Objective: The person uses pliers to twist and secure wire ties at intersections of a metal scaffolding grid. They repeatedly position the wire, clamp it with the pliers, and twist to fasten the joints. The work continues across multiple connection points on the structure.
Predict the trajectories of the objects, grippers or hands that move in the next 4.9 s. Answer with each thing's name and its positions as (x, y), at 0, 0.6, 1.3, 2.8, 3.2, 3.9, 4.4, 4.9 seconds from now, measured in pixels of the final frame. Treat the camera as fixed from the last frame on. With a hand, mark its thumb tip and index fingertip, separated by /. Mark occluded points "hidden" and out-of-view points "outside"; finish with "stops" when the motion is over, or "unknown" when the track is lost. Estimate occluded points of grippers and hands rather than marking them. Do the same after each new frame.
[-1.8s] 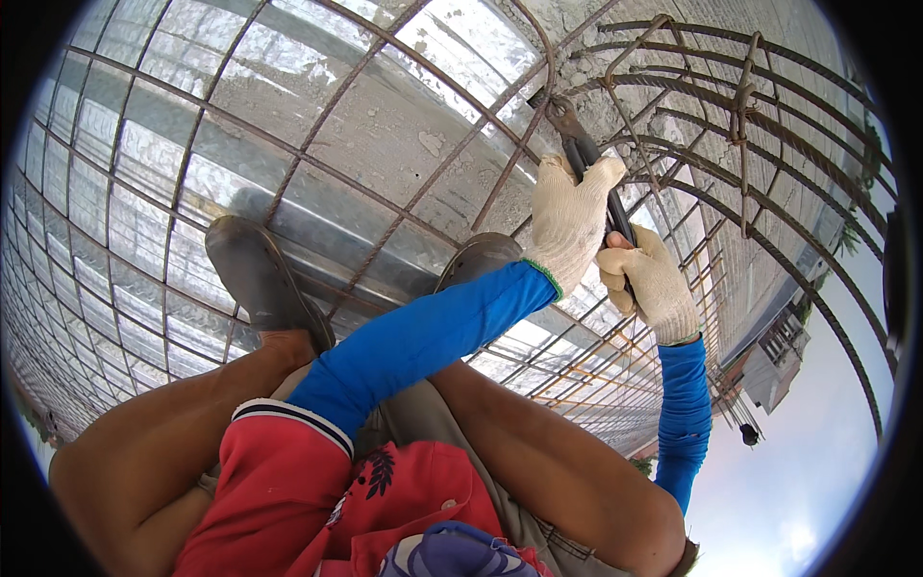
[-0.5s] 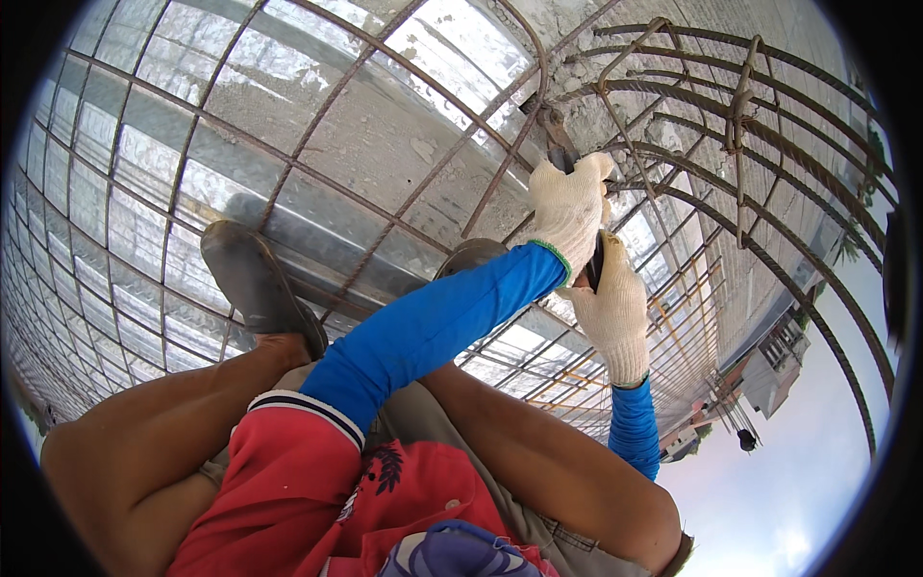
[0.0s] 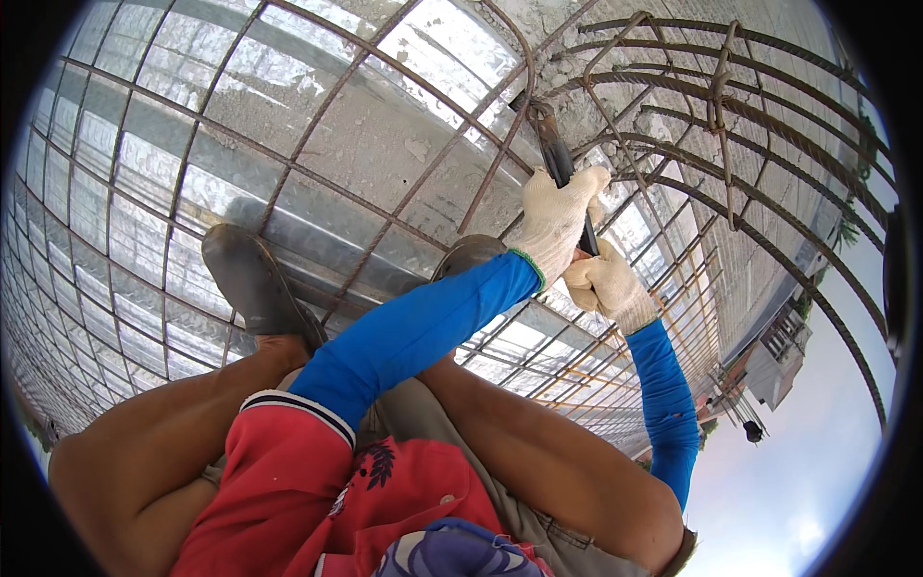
left hand: (603, 172)/(592, 187) (605, 170)/(588, 186) (591, 187)/(560, 193) (593, 194)/(575, 204) (579, 183)/(566, 210) (575, 180)/(570, 209) (602, 193)/(590, 222) (602, 194)/(598, 213)
right hand: (568, 275)/(567, 262) (576, 257)/(599, 231) (557, 248)/(575, 239) (573, 253)/(578, 254) (578, 241)/(583, 213) (579, 244)/(586, 212) (599, 239)/(603, 209) (596, 234)/(598, 204)

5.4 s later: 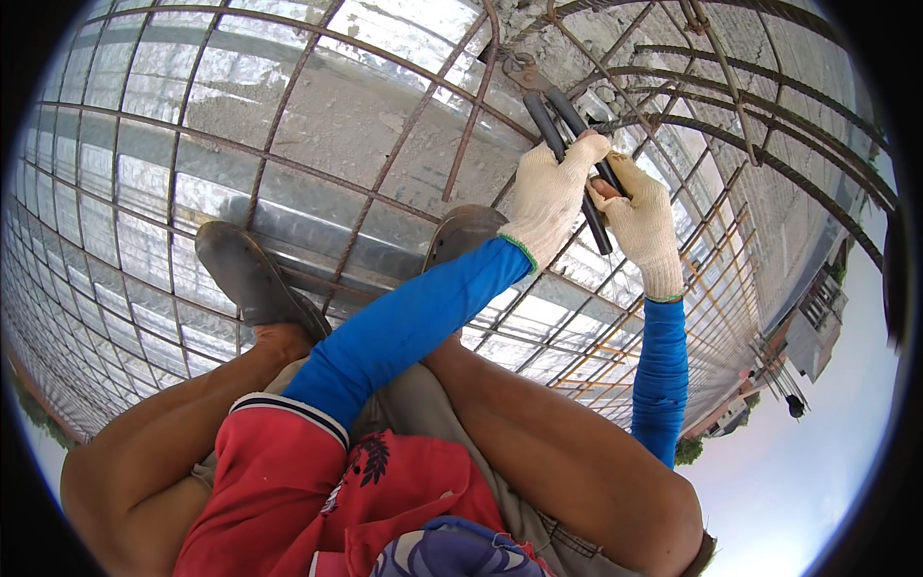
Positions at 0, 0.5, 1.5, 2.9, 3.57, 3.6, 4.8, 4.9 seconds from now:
left hand: (602, 140)/(602, 157) (606, 119)/(600, 162) (576, 92)/(569, 120) (573, 79)/(566, 101) (579, 85)/(563, 109) (578, 84)/(561, 108) (569, 77)/(554, 99) (569, 76)/(556, 96)
right hand: (596, 191)/(598, 157) (602, 195)/(616, 148) (548, 210)/(577, 191) (580, 190)/(574, 212) (558, 212)/(577, 208) (558, 211)/(585, 200) (558, 212)/(564, 207) (561, 214)/(568, 205)

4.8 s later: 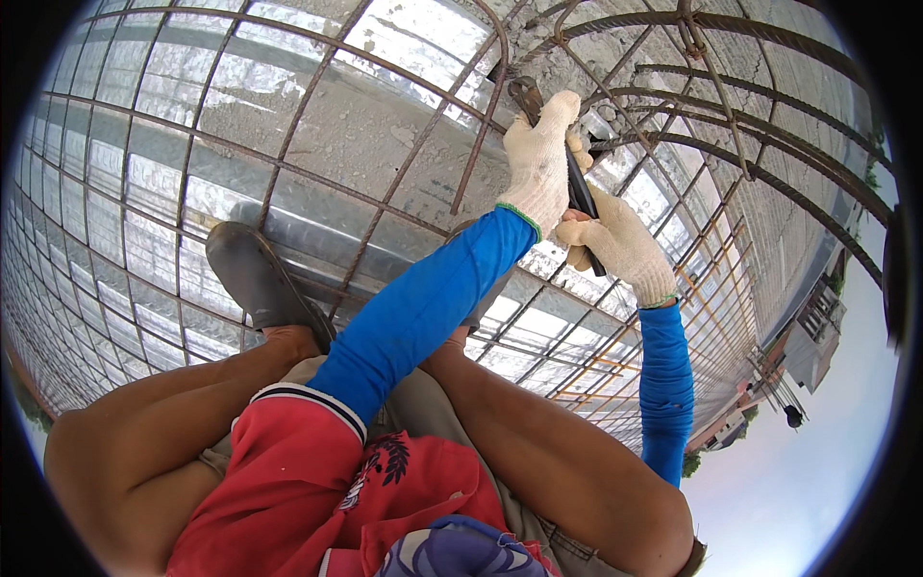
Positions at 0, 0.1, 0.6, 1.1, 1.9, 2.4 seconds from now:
right hand: (561, 225)/(566, 220) (564, 227)/(570, 218) (570, 230)/(571, 218) (588, 222)/(587, 227) (582, 215)/(602, 198) (549, 230)/(562, 193)

